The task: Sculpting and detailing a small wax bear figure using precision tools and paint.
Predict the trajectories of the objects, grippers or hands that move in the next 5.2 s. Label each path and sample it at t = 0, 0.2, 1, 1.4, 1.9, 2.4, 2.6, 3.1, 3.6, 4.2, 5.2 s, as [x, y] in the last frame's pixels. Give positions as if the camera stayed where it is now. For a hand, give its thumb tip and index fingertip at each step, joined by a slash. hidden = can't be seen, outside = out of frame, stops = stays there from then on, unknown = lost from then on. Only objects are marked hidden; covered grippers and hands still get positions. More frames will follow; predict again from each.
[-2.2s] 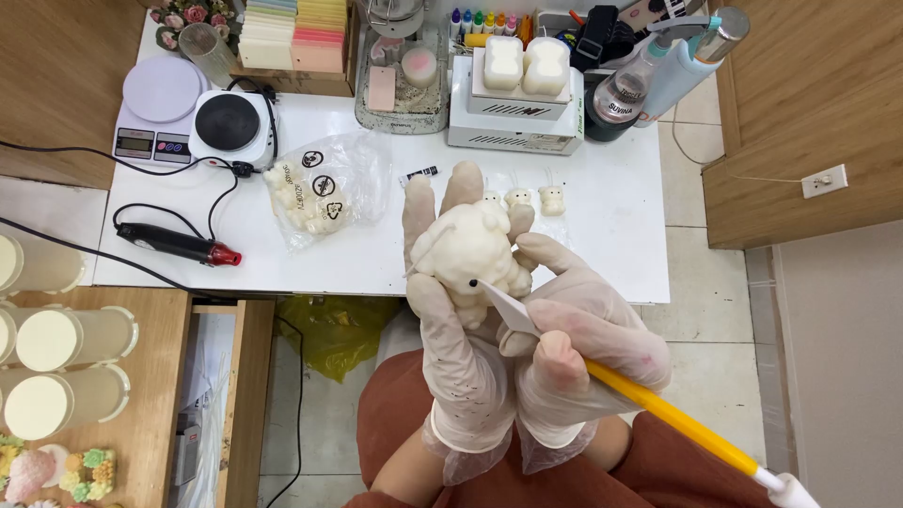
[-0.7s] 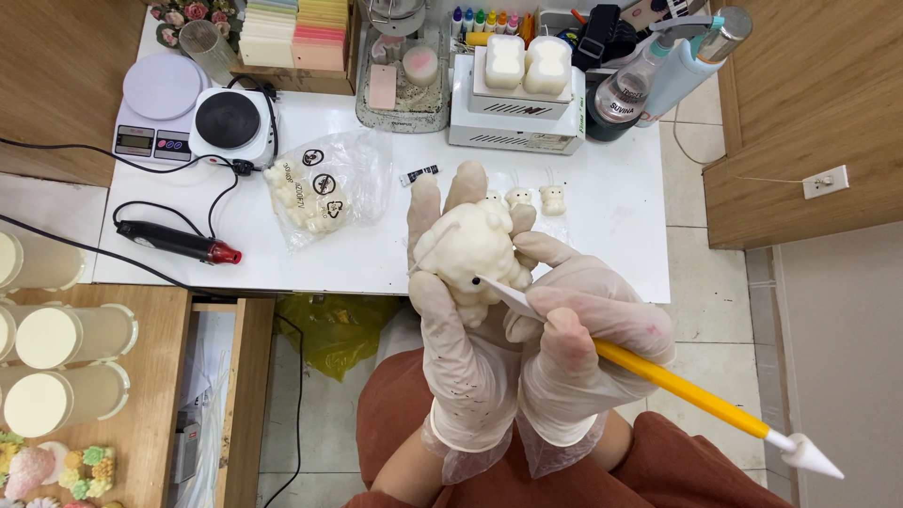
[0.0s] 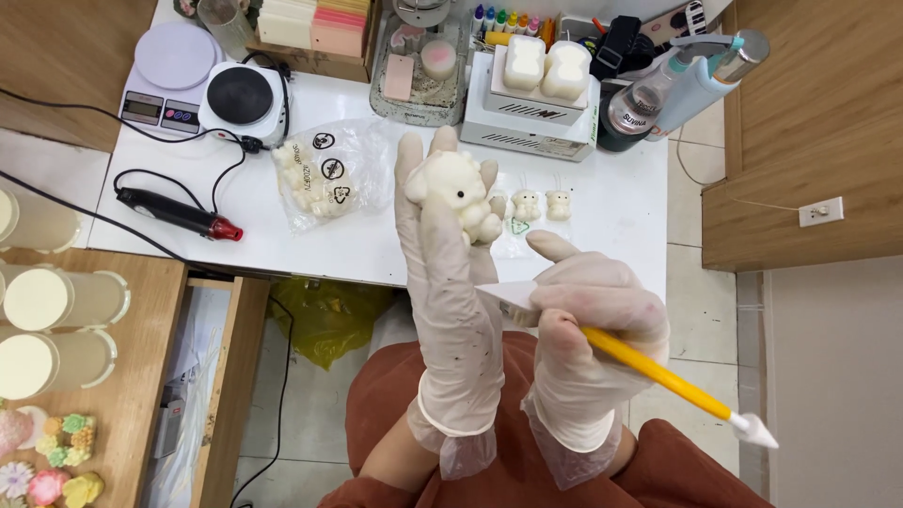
large white wax bear: [454, 195] [436, 194] [406, 193] [422, 222] [455, 225] [475, 239] stops
yellow sculpting tool with white tips: [635, 360] [619, 351] [664, 343] [661, 332] [629, 374] [635, 401] [633, 404] [635, 406] stops
left hand: [420, 202]/[410, 138] [451, 208]/[393, 147] [381, 205]/[353, 138] [320, 232]/[356, 143] [383, 256]/[370, 157] [424, 289]/[382, 186] [423, 283]/[378, 190] [433, 292]/[368, 204] stops
right hand: [553, 317]/[563, 307] [531, 321]/[540, 317] [544, 307]/[554, 306] [626, 311]/[603, 277] [536, 300]/[537, 311] [536, 333]/[514, 314] [522, 330]/[526, 318] [516, 340]/[523, 332] [500, 350]/[519, 343] [510, 324]/[524, 332] [508, 354]/[519, 333]

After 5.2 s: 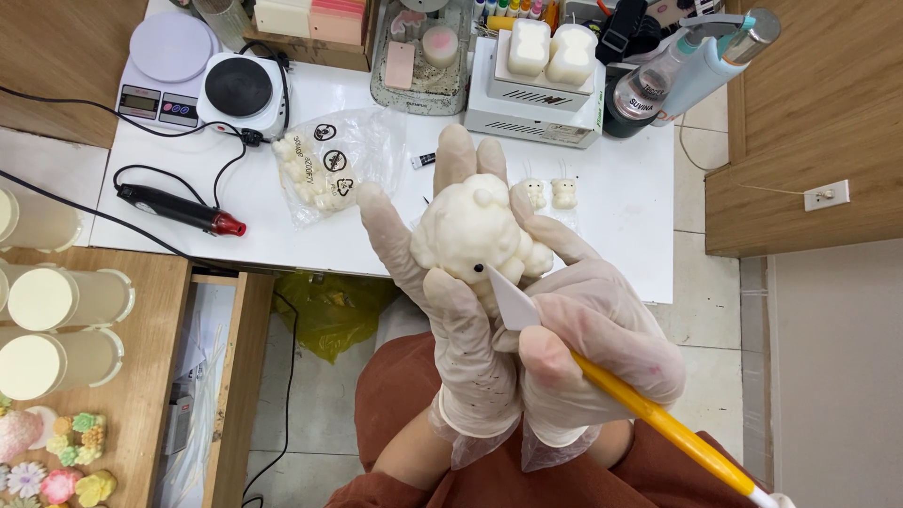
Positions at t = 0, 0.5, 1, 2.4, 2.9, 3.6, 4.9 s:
large white wax bear: [478, 240] [479, 241] [477, 241] [475, 237] [473, 236] [474, 235] [433, 226]
left hand: [433, 294]/[372, 203] [435, 295]/[373, 204] [436, 294]/[374, 210] [447, 301]/[377, 213] [451, 308]/[373, 212] [447, 297]/[375, 210] [377, 255]/[381, 161]
right hand: [511, 356]/[521, 333] [524, 359]/[529, 342] [509, 348]/[521, 331] [506, 326]/[517, 321] [533, 328]/[539, 331] [536, 338]/[557, 343] [573, 369]/[593, 323]

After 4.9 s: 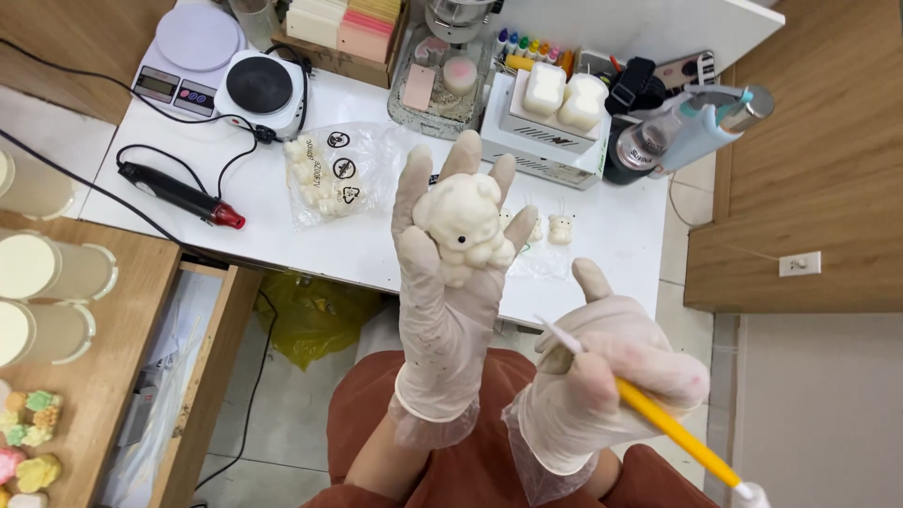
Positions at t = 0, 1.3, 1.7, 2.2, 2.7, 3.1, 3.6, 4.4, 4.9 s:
large white wax bear: [463, 227] [442, 196] [426, 196] [420, 201] [327, 212] [314, 220] [326, 221] [364, 141] [422, 162]
yellow sculpting tool with white tips: [655, 415] [517, 384] [537, 388] [667, 371] [502, 201] [465, 190] [478, 204] stops
left hand: [409, 249]/[416, 158] [449, 197]/[425, 142] [429, 198]/[400, 146] [400, 189]/[388, 143] [286, 197]/[299, 161] [281, 201]/[293, 178] [284, 209]/[304, 179] [309, 127]/[343, 80] [366, 142]/[413, 94]
right hand: [596, 381]/[609, 340] [456, 325]/[478, 320] [463, 316]/[483, 322] [549, 291]/[560, 307] [503, 194]/[504, 188] [476, 170]/[473, 166] [453, 232]/[453, 227] unknown

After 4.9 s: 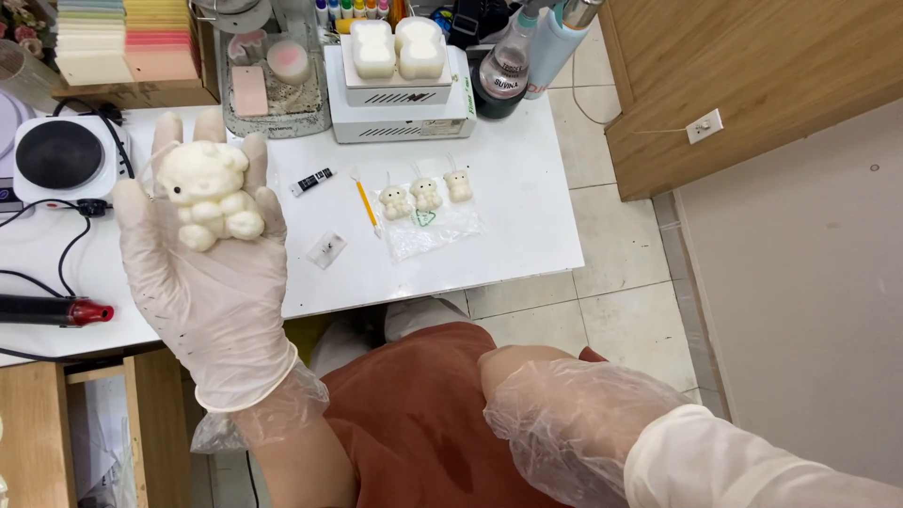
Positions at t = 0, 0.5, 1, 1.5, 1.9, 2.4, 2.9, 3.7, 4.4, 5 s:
large white wax bear: [210, 195] [238, 174] [275, 234] [299, 261] [314, 271] [324, 267] [337, 274] [333, 274] [337, 273] [341, 272]
thin black paintbrush: hidden hidden [739, 198] [668, 206] [622, 193] [617, 251] [619, 282] [614, 279] [609, 274] [608, 271]
left hand: [108, 202]/[162, 123] [128, 174]/[201, 111] [193, 223]/[243, 154] [197, 267]/[261, 168] [180, 287]/[276, 175] [188, 262]/[297, 172] [215, 274]/[313, 175] [214, 276]/[310, 178] [222, 273]/[314, 179] [231, 277]/[318, 178]

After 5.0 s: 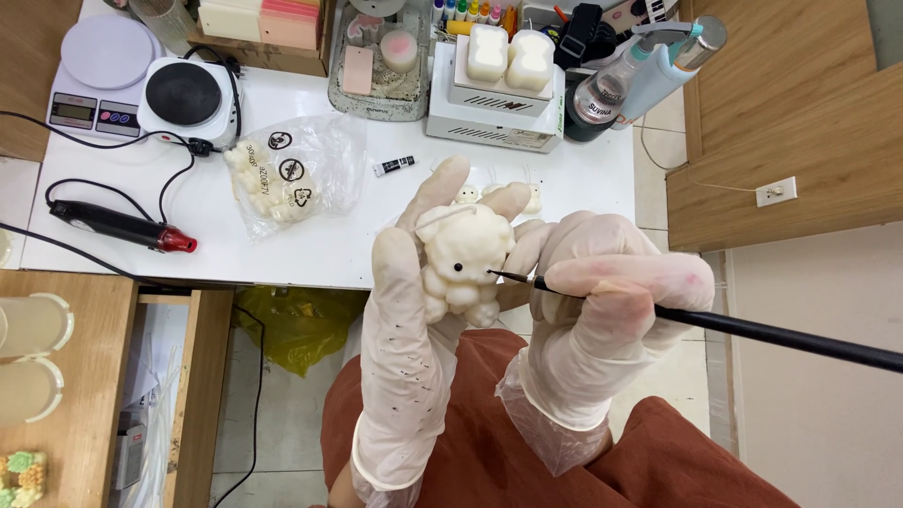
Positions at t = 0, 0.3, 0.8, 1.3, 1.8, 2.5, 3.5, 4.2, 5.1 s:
large white wax bear: [463, 262] [464, 263] [438, 259] [435, 261] [437, 260] [439, 258] [460, 255] stops
thin black paintbrush: [696, 317] [696, 319] [693, 334] [684, 346] [683, 343] [695, 335] [687, 312] [669, 306] [670, 304]
left hand: [380, 246]/[449, 167] [378, 244]/[450, 167] [366, 304]/[380, 172] [396, 317]/[364, 188] [402, 322]/[362, 192] [400, 314]/[373, 183] [387, 263]/[427, 159] [383, 264]/[419, 162] [400, 264]/[422, 164]
right hand: [641, 307]/[594, 274] [630, 313]/[578, 275] [645, 313]/[593, 287] [623, 313]/[574, 293] [620, 307]/[572, 286] [626, 305]/[573, 278] [646, 286]/[594, 276] [629, 285]/[582, 272] [631, 278]/[591, 269]

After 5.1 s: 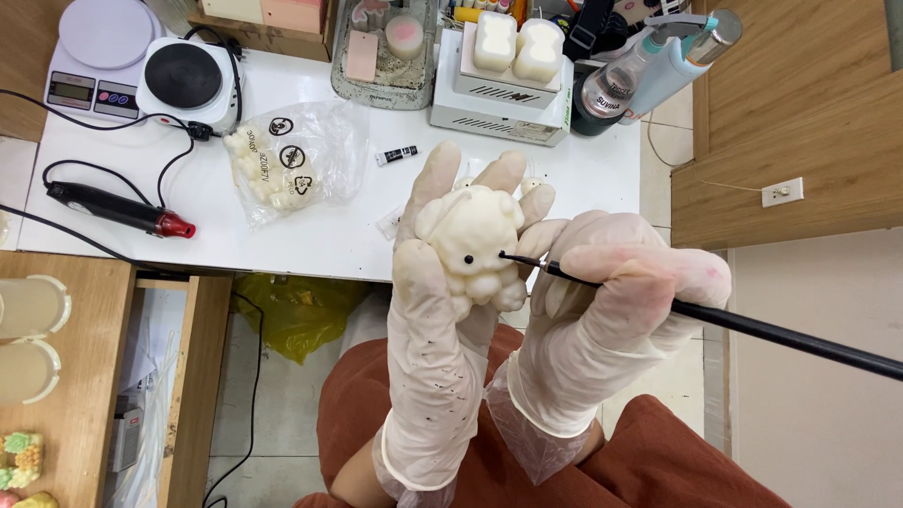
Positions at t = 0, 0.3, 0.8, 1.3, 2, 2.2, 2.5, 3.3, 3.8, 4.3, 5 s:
large white wax bear: [473, 250] [475, 252] [476, 254] [477, 254] [453, 244] [450, 226] [473, 226] [439, 303] stops
thin black paintbrush: [701, 313] [702, 314] [703, 310] [704, 310] [751, 299] [690, 281] [656, 250] [670, 325] [638, 337] [633, 342] [630, 339]
left hand: [415, 263]/[435, 155] [412, 263]/[437, 156] [418, 262]/[443, 158] [422, 270]/[447, 158] [360, 235]/[425, 147] [367, 229]/[413, 136] [389, 232]/[443, 147] [316, 300]/[445, 181] [303, 272]/[451, 186] [293, 262]/[452, 186] [295, 266]/[457, 190]
right hand: [662, 284]/[613, 272] [666, 282]/[602, 278] [672, 285]/[619, 269] [674, 283]/[618, 268] [742, 265]/[671, 247] [682, 251]/[609, 235] [649, 214]/[594, 193] [632, 296]/[601, 302] [610, 335]/[579, 307] [601, 346]/[572, 311] [603, 339]/[571, 311]

